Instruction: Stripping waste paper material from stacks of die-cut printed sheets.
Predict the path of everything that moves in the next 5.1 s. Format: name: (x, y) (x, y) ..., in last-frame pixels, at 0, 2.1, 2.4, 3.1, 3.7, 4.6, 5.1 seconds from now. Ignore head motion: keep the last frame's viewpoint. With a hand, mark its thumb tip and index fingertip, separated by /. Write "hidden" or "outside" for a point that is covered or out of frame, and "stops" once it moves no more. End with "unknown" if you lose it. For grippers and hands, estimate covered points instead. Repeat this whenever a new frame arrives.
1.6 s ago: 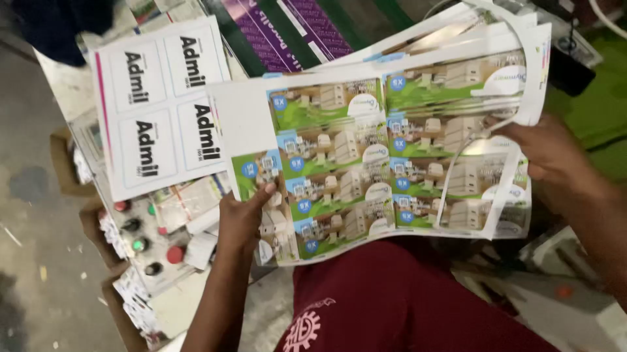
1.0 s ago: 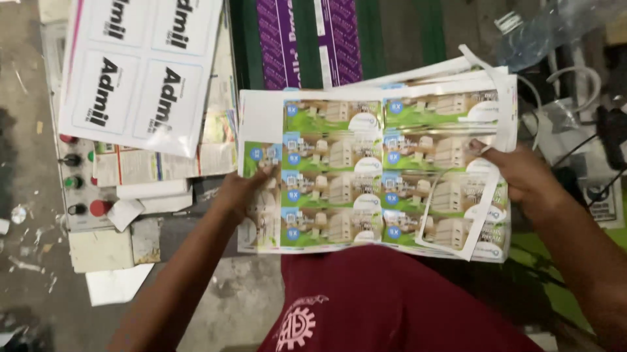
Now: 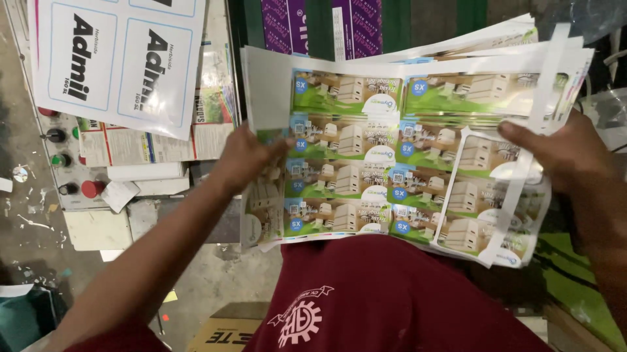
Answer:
stack of green die-cut printed sheets: (402, 156) (391, 167) (390, 186) (389, 144) (420, 207) (346, 264) (346, 264)
left hand: (290, 142)/(287, 144) (233, 194)/(213, 178) (226, 157)/(193, 145) (266, 129)/(239, 127) (328, 240)/(320, 221) (332, 235)/(338, 211) (328, 242)/(329, 221)

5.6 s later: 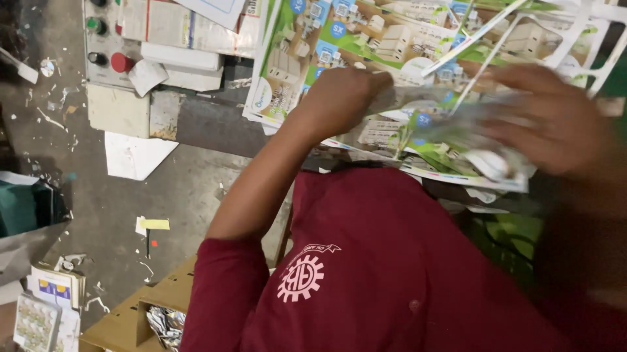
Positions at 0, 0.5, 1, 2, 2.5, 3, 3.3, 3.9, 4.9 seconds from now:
bundle of green die-cut labels: (475, 132) (454, 74) (432, 82) (390, 96) (465, 81) (531, 71) (381, 57) (387, 41) outside
small bunch of green die-cut labels: (392, 100) (362, 128) (371, 120) (335, 73) (340, 74) (359, 58) hidden hidden hidden
left hand: (360, 96)/(368, 90) (366, 146)/(361, 106) (355, 121)/(362, 112) (328, 60)/(319, 53) (330, 58)/(320, 52) (343, 49)/(345, 34) (383, 31)/(389, 10) outside outside
right hand: (491, 115)/(491, 104) (477, 65)/(499, 64) unknown

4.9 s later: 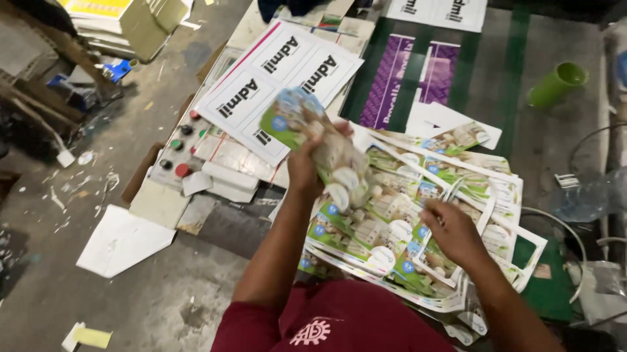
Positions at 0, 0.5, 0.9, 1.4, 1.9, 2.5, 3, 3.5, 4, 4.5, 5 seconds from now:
stack of green die-cut printed sheets: (411, 215) (411, 215) (411, 215) (411, 215) (411, 215) (411, 215) (411, 215) (411, 215) (395, 194) (382, 190) (378, 189)
bundle of green die-cut labels: (318, 147) (353, 188) (346, 229) (353, 239) (349, 235) (342, 208) (296, 164) (279, 131) (262, 153) stops
second bundle of green die-cut labels: (456, 139) (456, 139) (456, 139) (456, 139) (456, 139) (456, 139) (456, 139) (446, 164) (463, 150) (393, 150) (387, 159)
left hand: (319, 139)/(331, 120) (354, 177)/(360, 149) (322, 192)/(316, 160) (321, 204)/(320, 165) (319, 199)/(324, 166) (348, 213)/(358, 185) (283, 144)/(282, 134) (291, 139)/(277, 112) (350, 169)/(358, 147) (341, 186)/(341, 182) (339, 192)/(339, 183)
right hand: (421, 216)/(424, 206) (371, 257)/(381, 208) (369, 282)/(378, 231) (390, 283)/(388, 261) (380, 274)/(369, 249) (358, 243)/(357, 233) (380, 211)/(381, 187) (462, 175)/(439, 152) (465, 154)/(467, 155) (385, 158)/(390, 163) (380, 179)/(378, 157)

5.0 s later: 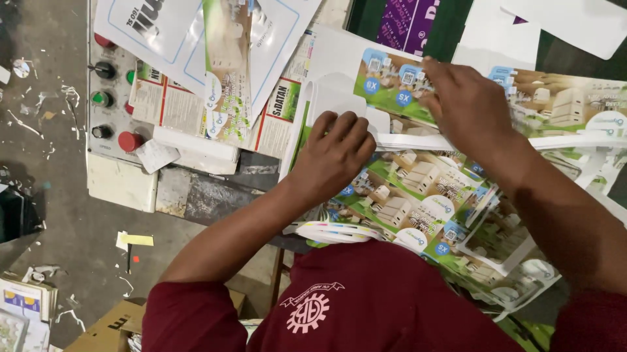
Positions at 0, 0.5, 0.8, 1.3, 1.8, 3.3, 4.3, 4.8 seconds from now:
second bundle of green die-cut labels: (456, 98) (454, 99) (454, 97) (462, 45) (452, 72) hidden hidden hidden
third bundle of green die-cut labels: hidden hidden hidden hidden hidden (399, 174) (451, 205) hidden
fourth bundle of green die-cut labels: hidden hidden hidden hidden hidden (318, 171) (328, 170) (353, 171)
left hand: (362, 146)/(363, 137) (360, 152)/(360, 142) (364, 152)/(362, 143) (362, 151)/(359, 145) (391, 91)/(401, 58) (340, 147)/(299, 113) (317, 135)/(323, 133) (337, 144)/(312, 97)
right hand: (426, 97)/(428, 59) (408, 105)/(415, 59) (419, 106)/(404, 50) (474, 32)/(477, 8) (601, 31)/(597, 41) (400, 176)/(402, 161) (445, 199)/(424, 134) (410, 130)/(421, 105)

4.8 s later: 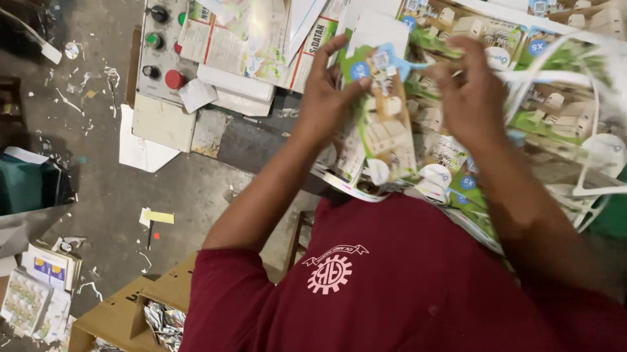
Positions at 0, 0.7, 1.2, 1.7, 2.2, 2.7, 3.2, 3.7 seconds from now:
fourth bundle of green die-cut labels: (380, 112) (379, 124) (537, 167) hidden hidden hidden hidden hidden
fifth bundle of green die-cut labels: hidden hidden (402, 151) (403, 156) (400, 161) (558, 139) hidden hidden
sixth bundle of green die-cut labels: hidden hidden hidden hidden hidden (481, 206) (479, 198) (464, 192)
left hand: (365, 84)/(343, 38) (351, 67)/(352, 53) (337, 69)/(317, 42) (363, 122)/(355, 104) (383, 133)/(372, 143) (356, 93)/(350, 107) (450, 179)/(434, 158) (450, 177)/(450, 161)
right hand: (440, 66)/(452, 39) (390, 125)/(397, 117) (582, 166)/(574, 115) (405, 161)/(406, 157) (395, 168)/(399, 154) (584, 179)/(589, 160) (508, 204)/(498, 196) (471, 202)/(474, 189)

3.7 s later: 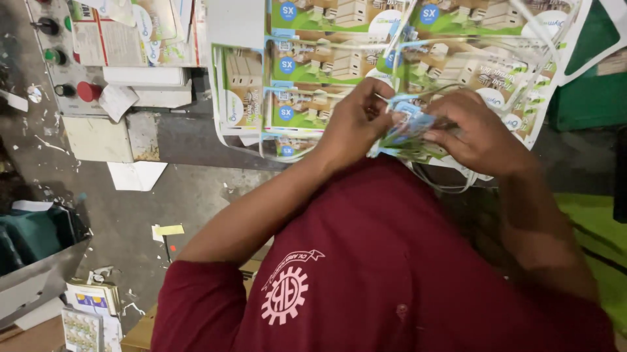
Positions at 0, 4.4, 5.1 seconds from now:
stack of green die-cut printed sheets: (397, 64) (275, 79) (339, 92)
left hand: (395, 118)/(390, 100) (166, 183)/(156, 176) (229, 113)/(212, 102)
right hand: (429, 138)/(429, 123) outside (330, 122)/(323, 104)

